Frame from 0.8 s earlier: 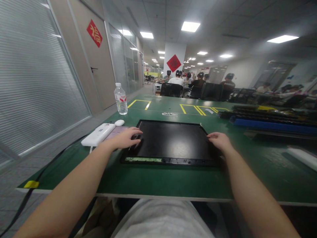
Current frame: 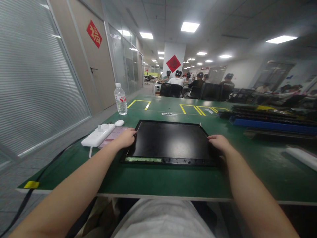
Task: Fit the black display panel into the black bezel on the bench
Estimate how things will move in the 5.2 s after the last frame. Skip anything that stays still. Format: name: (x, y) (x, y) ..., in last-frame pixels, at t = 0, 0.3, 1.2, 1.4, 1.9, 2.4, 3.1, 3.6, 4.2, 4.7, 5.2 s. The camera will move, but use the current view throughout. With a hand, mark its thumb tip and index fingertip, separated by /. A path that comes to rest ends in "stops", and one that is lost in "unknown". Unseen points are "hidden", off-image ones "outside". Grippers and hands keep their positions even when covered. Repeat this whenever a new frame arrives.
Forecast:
black display panel: (172, 139) (172, 139) (172, 139) (172, 139) (172, 139) (172, 140) (171, 136) (171, 136) (172, 137) (173, 136) (174, 132)
left hand: (133, 135)/(138, 135) (133, 136)/(139, 134) (134, 137)/(140, 133) (134, 136)/(139, 132) (133, 137)/(139, 132) (134, 136)/(141, 127) (137, 131)/(136, 123) (140, 130)/(136, 123) (140, 131)/(140, 127) (145, 131)/(142, 125) (144, 128)/(143, 119)

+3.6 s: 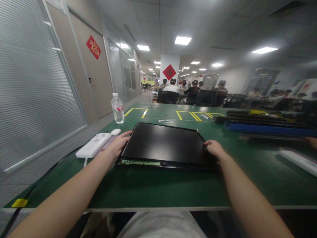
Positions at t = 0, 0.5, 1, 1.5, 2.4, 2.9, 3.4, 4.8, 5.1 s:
black display panel: (168, 143) (169, 145) (170, 143) (170, 139) (171, 135) (188, 131) (210, 129) (217, 135) (217, 135)
left hand: (136, 138)/(133, 131) (137, 139)/(137, 135) (141, 139)/(139, 133) (140, 136)/(140, 128) (132, 131)/(134, 127) (138, 137)/(138, 134) (139, 147)/(139, 140) (131, 150)/(141, 144) (131, 151)/(142, 146)
right hand: (208, 149)/(202, 145) (206, 148)/(202, 145) (206, 148)/(203, 145) (205, 143)/(202, 142) (210, 133)/(203, 135) (220, 132)/(221, 132) (228, 134)/(233, 136) (226, 140)/(229, 138) (226, 144)/(230, 142)

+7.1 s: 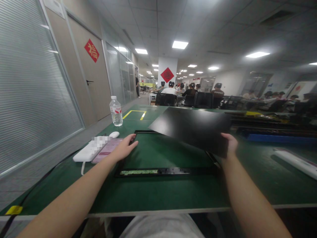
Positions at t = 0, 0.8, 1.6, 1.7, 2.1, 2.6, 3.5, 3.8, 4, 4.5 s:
black display panel: (193, 129) (176, 136) (170, 134) (171, 133) (171, 126) (170, 138) (169, 142) stops
left hand: (139, 142)/(138, 136) (137, 138)/(136, 136) (136, 136)/(135, 130) (137, 137)/(135, 131) (136, 136)/(131, 131) (139, 141)/(135, 134) (142, 146)/(137, 137) stops
right hand: (221, 135)/(219, 133) (213, 136)/(210, 134) (203, 141)/(202, 135) (203, 140)/(203, 135) (203, 137)/(206, 131) (202, 142)/(202, 136) (201, 144)/(200, 139) stops

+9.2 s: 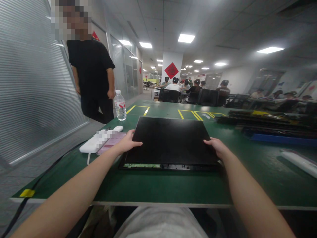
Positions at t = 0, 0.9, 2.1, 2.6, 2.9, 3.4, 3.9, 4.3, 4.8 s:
left hand: (143, 144)/(139, 131) (143, 144)/(139, 131) (143, 144)/(139, 132) (143, 144)/(139, 132) (143, 144)/(139, 132) (143, 145)/(139, 132) (142, 144)/(139, 132) (142, 144)/(138, 133) (143, 146)/(139, 140)

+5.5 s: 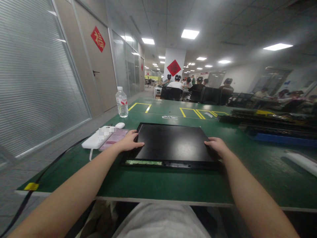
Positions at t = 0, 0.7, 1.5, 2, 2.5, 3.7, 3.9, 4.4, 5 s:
left hand: (144, 144)/(141, 138) (144, 144)/(141, 138) (144, 144)/(140, 137) (144, 144)/(140, 137) (144, 144)/(140, 138) (144, 144)/(140, 138) (144, 144)/(140, 138) (143, 144)/(142, 136) (133, 142)/(141, 137)

